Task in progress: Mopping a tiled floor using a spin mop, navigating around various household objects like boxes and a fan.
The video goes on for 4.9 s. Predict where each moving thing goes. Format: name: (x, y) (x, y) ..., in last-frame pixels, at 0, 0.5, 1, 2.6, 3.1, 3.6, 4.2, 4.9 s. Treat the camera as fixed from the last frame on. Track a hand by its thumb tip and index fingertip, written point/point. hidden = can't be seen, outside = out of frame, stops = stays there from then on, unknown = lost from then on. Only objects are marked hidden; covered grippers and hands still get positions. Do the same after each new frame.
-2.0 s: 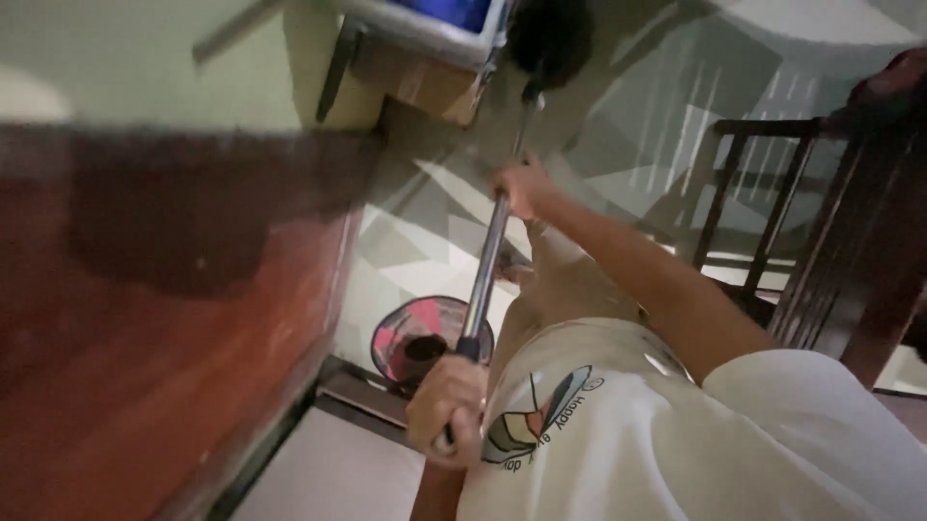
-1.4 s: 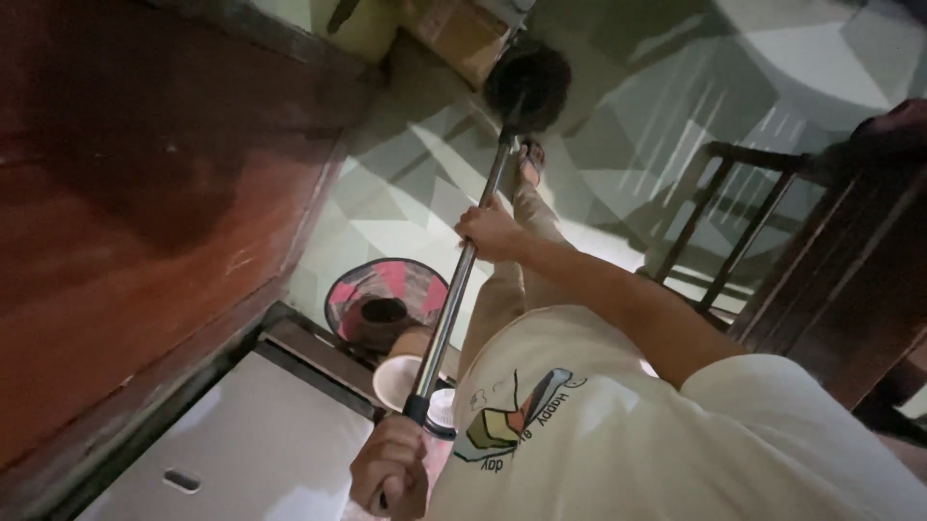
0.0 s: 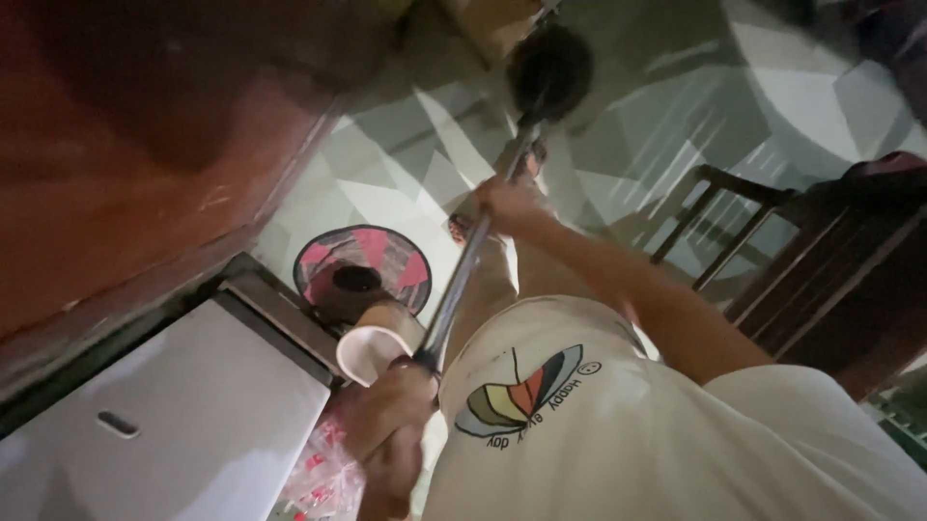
spin mop with metal handle: (479, 239) (399, 305) (538, 171) (495, 204) (606, 119) (445, 255) (345, 279) (465, 345)
left hand: (398, 388)/(409, 404) (304, 513)/outside (501, 312)/(509, 318) (379, 333)/(373, 363) (579, 232)/(583, 243) (355, 410)/(377, 413) (284, 479)/(278, 492) (382, 473)/(388, 478)
right hand: (482, 212)/(483, 212) (415, 276)/(411, 276) (540, 143)/(542, 143) (502, 194)/(505, 189) (605, 104)/(609, 105) (465, 216)/(470, 214) (365, 227)/(369, 229) (482, 283)/(493, 287)

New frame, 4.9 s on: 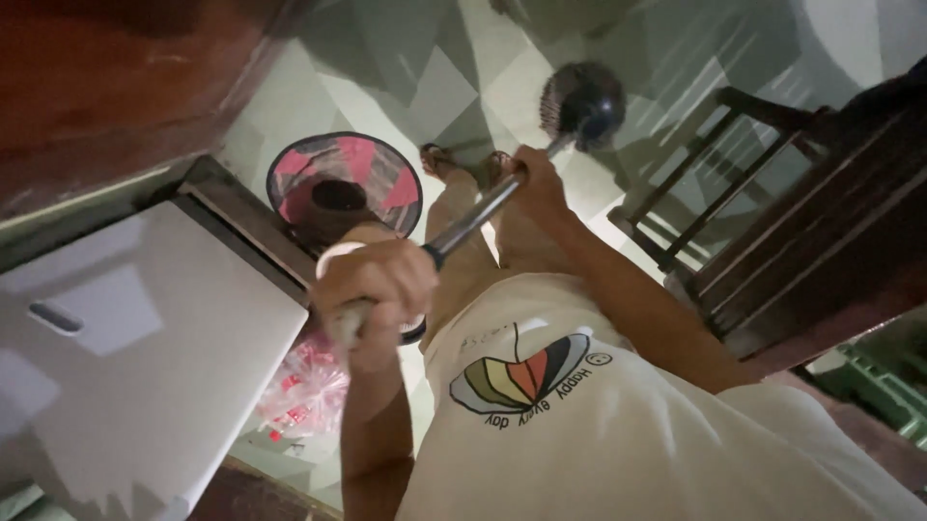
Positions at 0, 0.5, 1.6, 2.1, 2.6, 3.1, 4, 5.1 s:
spin mop with metal handle: (487, 207) (353, 177) (342, 252) (277, 233) (153, 160) (324, 227) (240, 147) (486, 112)
left hand: (400, 308)/(403, 322) (176, 334)/(197, 353) (165, 338)/(161, 359) (2, 369)/(30, 381) outside (53, 333)/(82, 362) outside (299, 210)/(316, 231)
right hand: (497, 162)/(509, 168) (397, 141)/(399, 136) (403, 225)/(402, 222) (336, 203)/(334, 201) (213, 121)/(222, 126) (375, 201)/(371, 192) (300, 116)/(296, 124) (480, 121)/(486, 99)

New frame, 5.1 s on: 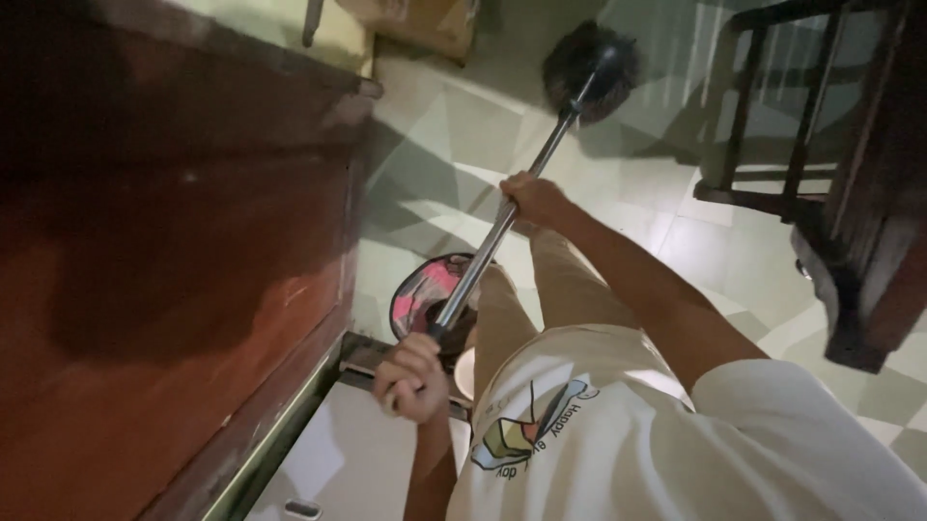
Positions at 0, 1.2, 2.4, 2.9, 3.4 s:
spin mop with metal handle: (503, 220) (423, 229) (554, 141) (468, 124) (570, 205)
left hand: (401, 385)/(420, 389) (296, 448)/(328, 454) (428, 114)/(418, 147) (229, 26)/(213, 51) (492, 163)/(459, 175)
right hand: (511, 213)/(506, 196) (442, 216)/(437, 220) (548, 153)/(550, 152) (459, 139)/(465, 119) (534, 190)/(534, 173)

